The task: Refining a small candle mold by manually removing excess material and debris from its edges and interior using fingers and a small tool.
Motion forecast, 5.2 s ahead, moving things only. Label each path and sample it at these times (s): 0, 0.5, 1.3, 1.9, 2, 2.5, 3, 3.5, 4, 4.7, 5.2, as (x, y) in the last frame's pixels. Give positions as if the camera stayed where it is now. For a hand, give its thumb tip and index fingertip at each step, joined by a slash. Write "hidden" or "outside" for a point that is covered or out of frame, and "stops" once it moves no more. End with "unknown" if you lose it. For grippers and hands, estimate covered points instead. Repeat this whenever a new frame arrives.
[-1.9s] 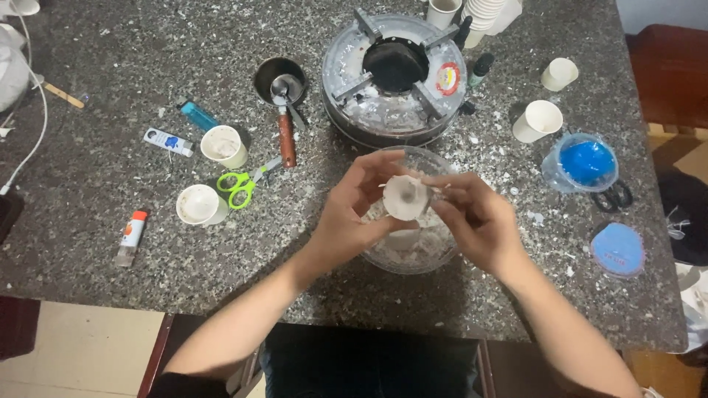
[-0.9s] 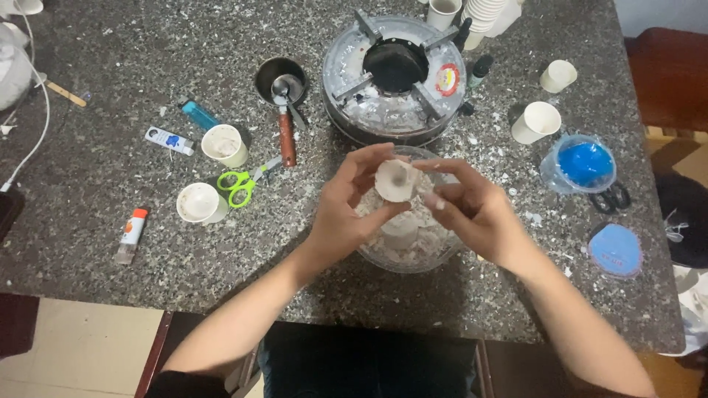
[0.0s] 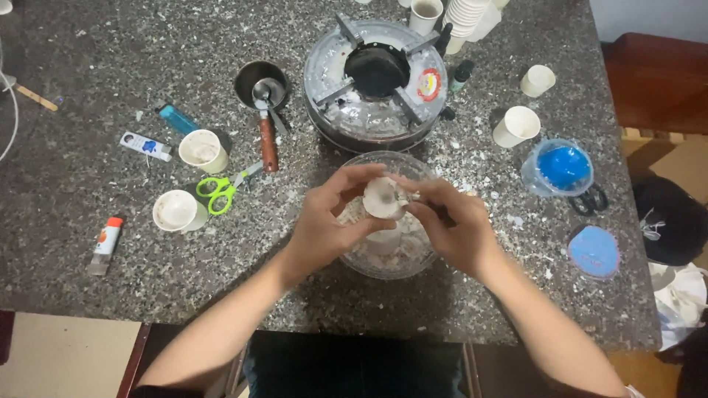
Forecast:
small white wax candle piece: (384, 198) (387, 199) (382, 191) (386, 198) (386, 197) (387, 198) (378, 183) (385, 199) stops
small metal scraping blade: (405, 205) (404, 207) (402, 211) hidden hidden hidden hidden hidden hidden (416, 202) (400, 222)
left hand: (396, 228)/(383, 169) (399, 228)/(387, 169) (398, 221)/(380, 159) (398, 227)/(385, 164) (398, 227)/(384, 164) (398, 227)/(386, 165) (394, 216)/(375, 150) (393, 230)/(376, 158) (397, 231)/(382, 157) (395, 233)/(386, 167) (397, 230)/(385, 165)
right hand: (408, 205)/(404, 190) (411, 200)/(405, 193) (411, 217)/(395, 175) (416, 203)/(401, 189) (417, 203)/(402, 189) (417, 201)/(402, 188) (410, 214)/(402, 168) (416, 207)/(402, 183) (418, 202)/(402, 181) (420, 207)/(406, 186) (406, 228)/(392, 178)

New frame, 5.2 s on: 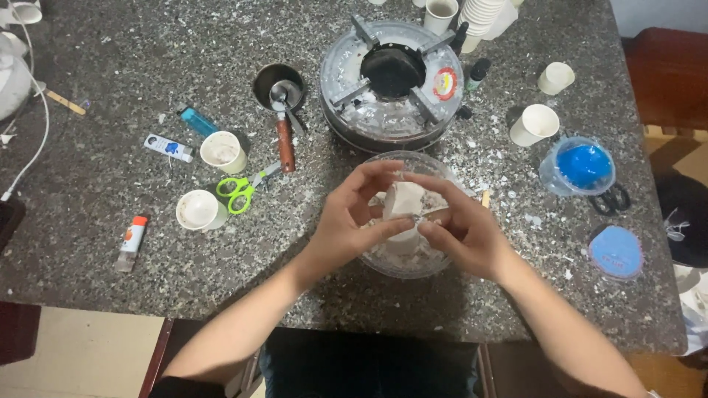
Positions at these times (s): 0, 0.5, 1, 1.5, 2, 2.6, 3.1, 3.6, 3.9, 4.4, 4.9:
small white wax candle piece: (404, 201) (405, 201) (405, 202) (404, 201) (404, 198) (405, 200) (396, 189) (390, 181) (392, 182) (395, 196) (395, 195)
small metal scraping blade: (418, 220) (418, 220) (422, 216) (412, 220) (413, 217) (422, 203) hidden hidden hidden (414, 224) (414, 218)
left hand: (415, 228)/(403, 163) (413, 227)/(397, 159) (415, 229)/(397, 155) (409, 226)/(396, 155) (408, 222)/(393, 154) (411, 226)/(396, 157) (401, 211)/(391, 155) (371, 174)/(399, 170) (398, 198)/(401, 171) (388, 192)/(404, 169) (414, 226)/(407, 158)
right hand: (424, 225)/(410, 176) (424, 224)/(408, 180) (424, 222)/(408, 183) (423, 223)/(411, 178) (418, 223)/(404, 178) (429, 206)/(415, 185) (424, 200)/(416, 178) (427, 200)/(413, 181) (434, 200)/(419, 176) (423, 222)/(415, 178) (422, 220)/(413, 169)

